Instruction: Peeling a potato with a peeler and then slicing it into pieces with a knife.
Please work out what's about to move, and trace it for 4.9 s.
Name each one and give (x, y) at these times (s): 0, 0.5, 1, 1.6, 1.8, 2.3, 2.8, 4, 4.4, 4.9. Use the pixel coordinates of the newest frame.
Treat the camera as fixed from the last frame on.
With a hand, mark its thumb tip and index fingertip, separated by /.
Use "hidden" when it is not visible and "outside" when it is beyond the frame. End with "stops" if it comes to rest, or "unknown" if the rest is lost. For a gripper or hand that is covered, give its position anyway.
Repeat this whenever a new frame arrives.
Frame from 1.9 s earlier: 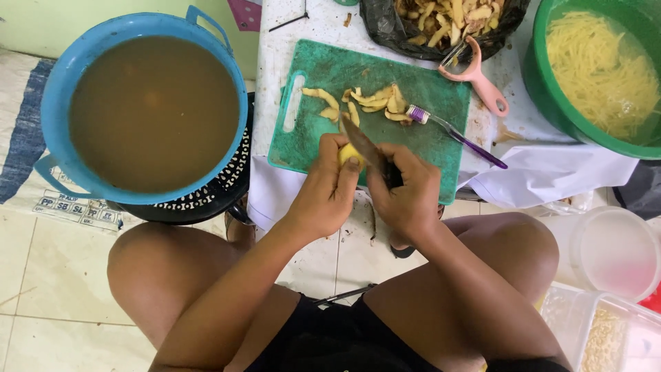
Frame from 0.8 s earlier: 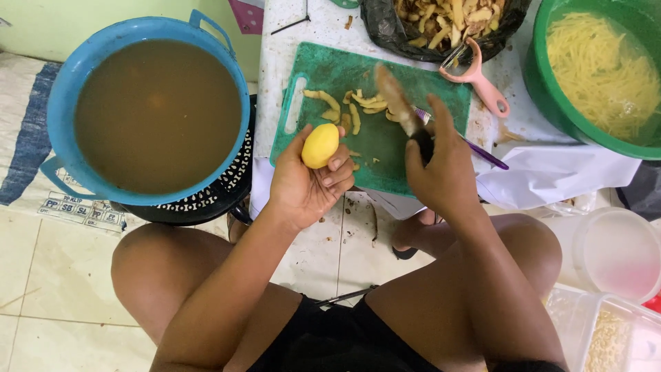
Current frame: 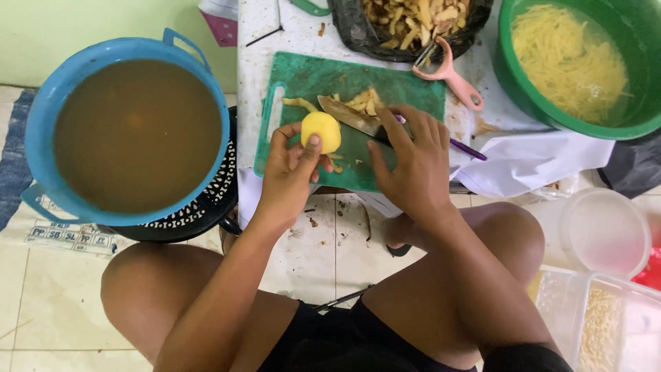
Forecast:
peeled yellow potato: (320, 132) (348, 150) (570, 53) (589, 49) (598, 43) (594, 43) (583, 33) (292, 129) stops
pink Y-peeler: (449, 73) (449, 73) (449, 73) (449, 73) (449, 73) (449, 73) (449, 73) (443, 77) (446, 50) outside
left hand: (314, 138)/(309, 130) (351, 158)/(343, 142) (340, 168)/(340, 151) (329, 163)/(331, 147) (329, 163)/(330, 148) (327, 161)/(328, 146) (324, 158)/(321, 139) (311, 138)/(285, 106) (306, 143)/(285, 113) (304, 144)/(286, 118)
right hand: (374, 142)/(377, 108) (339, 168)/(333, 133) (547, 61)/(573, 41) (579, 62)/(593, 40) (589, 45)/(596, 33) (591, 39)/(587, 38) (576, 44)/(584, 31) (450, 114)/(457, 86) (468, 76)/(463, 62) (447, 74)/(451, 58)

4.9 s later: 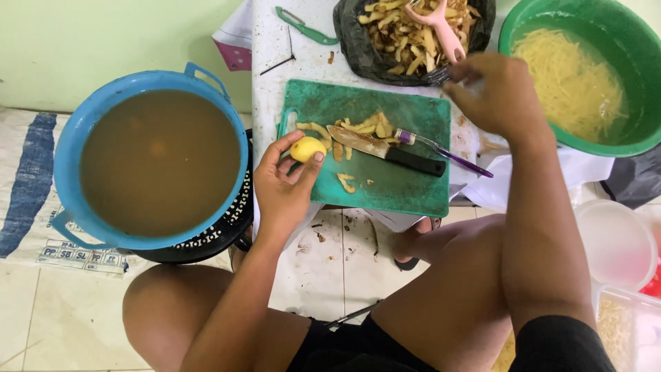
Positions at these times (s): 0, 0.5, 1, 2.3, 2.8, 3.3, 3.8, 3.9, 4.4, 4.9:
peeled yellow potato: (308, 150) (312, 151) (314, 151) (311, 153) (310, 148) (310, 149) (299, 144) (295, 145) stops
black-handled knife: (386, 152) (386, 152) (386, 152) (386, 152) (393, 149) (439, 96) (425, 98) stops
purple toothbrush: (443, 152) (440, 145) (436, 88) stops
pile of potato peels: (364, 128) (364, 128) (364, 128) (364, 128) (364, 128) (364, 128) (362, 127) (360, 127) (332, 128) (326, 127)
left hand: (320, 161)/(301, 137) (327, 157)/(306, 135) (330, 158)/(309, 134) (322, 164)/(305, 139) (321, 160)/(304, 134) (322, 155)/(301, 133) (309, 146)/(287, 127) (304, 145)/(281, 128) stops
right hand: (453, 91)/(456, 77) (454, 156)/(451, 148) (444, 92)/(443, 85) (437, 62)/(430, 52) (411, 162)/(408, 147) (446, 112)/(450, 97) (379, 135)/(380, 105) (378, 129)/(372, 105) (317, 138)/(329, 103) (332, 122)/(320, 124)

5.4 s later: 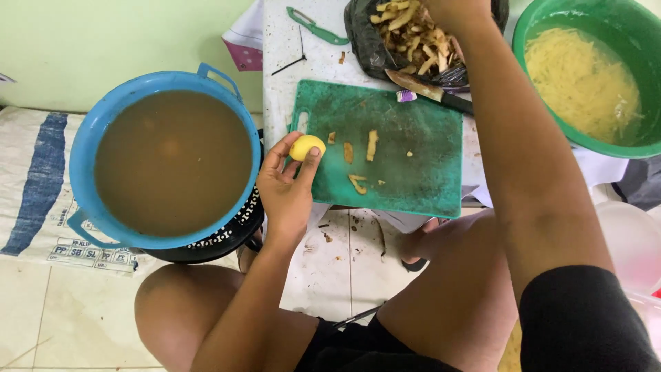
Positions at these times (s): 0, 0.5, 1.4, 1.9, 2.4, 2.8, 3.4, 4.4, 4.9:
peeled yellow potato: (307, 148) (307, 147) (303, 148) (308, 149) (308, 146) (296, 143) (287, 141) (296, 141) (302, 142)
black-handled knife: (441, 96) (441, 96) (441, 96) (441, 96) (449, 103) (432, 139) (380, 134) (380, 218) (453, 204)
small potato peel scraps: (359, 155) (359, 155) (359, 161) (365, 159) (365, 159) (365, 159) (365, 159) (376, 163) (407, 155)
left hand: (316, 155)/(300, 136) (316, 153)/(301, 134) (313, 148)/(291, 130) (318, 156)/(302, 136) (317, 152)/(302, 133) (301, 142)/(282, 127) (293, 138)/(273, 122) (299, 140)/(282, 124) (306, 141)/(288, 125)
right hand: (416, 16)/(425, 16) (376, 90)/(374, 86) (372, 160)/(367, 146) (426, 111)/(422, 107) (478, 110)/(467, 97) (449, 142)/(439, 126) (407, 123)/(393, 113) (380, 229)/(382, 208) (437, 209)/(443, 191)

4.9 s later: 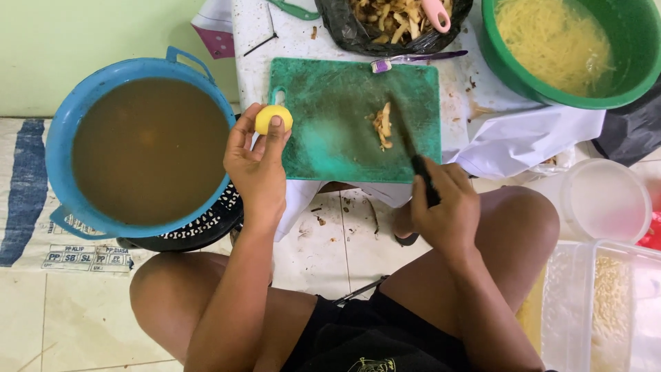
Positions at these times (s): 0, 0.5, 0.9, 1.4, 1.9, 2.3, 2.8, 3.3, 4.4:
peeled yellow potato: (274, 120) (279, 123) (280, 123) (317, 129) (316, 124) (306, 123) (310, 127) (310, 128) (316, 129)
black-handled knife: (412, 153) (397, 154) (399, 148) (430, 160) (425, 156) (399, 162) (395, 161) (446, 60) (421, 80)
small potato peel scraps: (382, 126) (375, 126) (373, 126) (373, 126) (373, 126) (371, 130) (379, 131) (432, 33) hidden
left hand: (277, 118)/(259, 104) (283, 120)/(265, 107) (285, 120)/(267, 108) (332, 128)/(312, 108) (338, 113)/(316, 98) (364, 134)/(365, 124) (370, 128)/(374, 123) (334, 105)/(330, 93) (327, 131)/(326, 116)
right hand: (417, 177)/(421, 158) (402, 177)/(403, 158) (406, 175)/(410, 155) (435, 183)/(441, 166) (421, 180)/(428, 162) (397, 187)/(402, 170) (397, 186)/(401, 167) (458, 87)/(461, 71) (442, 102)/(439, 93)

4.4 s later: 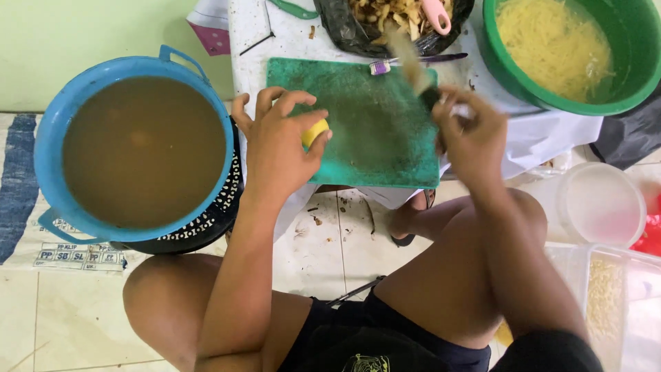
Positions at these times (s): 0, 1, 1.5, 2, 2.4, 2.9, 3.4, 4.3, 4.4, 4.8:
peeled yellow potato: (315, 131) (315, 128) (313, 130) (312, 136) (316, 135) (315, 132) (317, 136) (343, 141) (345, 139) (346, 137)
black-handled knife: (422, 88) (375, 196) (469, 64) (429, 3) (428, 2) (445, 10) (428, 20) (396, 125) (386, 154) (394, 160)
left hand: (326, 133)/(326, 118) (349, 162)/(349, 162) (345, 137)/(344, 131) (328, 143)/(329, 132) (327, 150)/(323, 132) (320, 154)/(309, 117) (305, 156)/(322, 122) (335, 150)/(346, 124) (335, 150)/(347, 120) (339, 145)/(336, 121)
right hand: (443, 107)/(440, 97) (388, 218)/(391, 200) (470, 95)/(482, 69) (430, 21)/outside (430, 19)/outside (445, 31)/outside (440, 46)/(448, 13) (409, 159)/(415, 123) (396, 185)/(398, 152) (404, 187)/(402, 157)

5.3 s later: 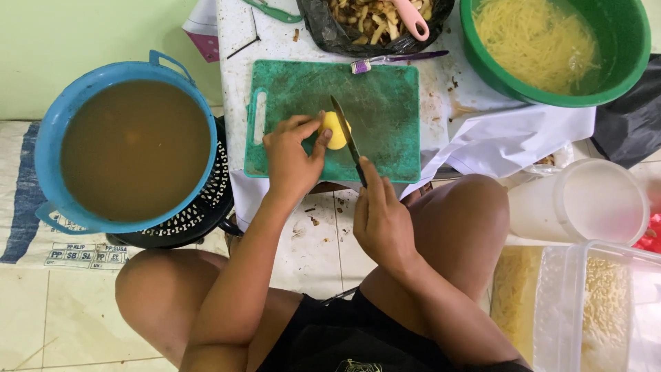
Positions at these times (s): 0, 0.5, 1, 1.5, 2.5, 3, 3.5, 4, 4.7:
peeled yellow potato: (335, 130) (336, 130) (337, 128) (336, 130) (334, 128) (330, 130) (327, 123) (320, 137) (328, 136)
black-handled knife: (354, 154) (344, 148) (349, 143) (347, 145) (342, 152) (380, 150) (373, 149) (357, 151) (351, 146)
left hand: (330, 129)/(327, 116) (333, 129)/(328, 119) (333, 125)/(332, 117) (331, 126)/(329, 118) (329, 126)/(324, 111) (330, 131)/(333, 105) (318, 130)/(334, 115) (312, 145)/(311, 133) (320, 142)/(323, 133)
right hand: (365, 192)/(363, 159) (359, 199)/(353, 160) (361, 196)/(357, 157) (359, 197)/(355, 158) (356, 203)/(350, 162) (388, 181)/(385, 147) (384, 179)/(380, 147) (372, 183)/(362, 154) (365, 189)/(358, 156)

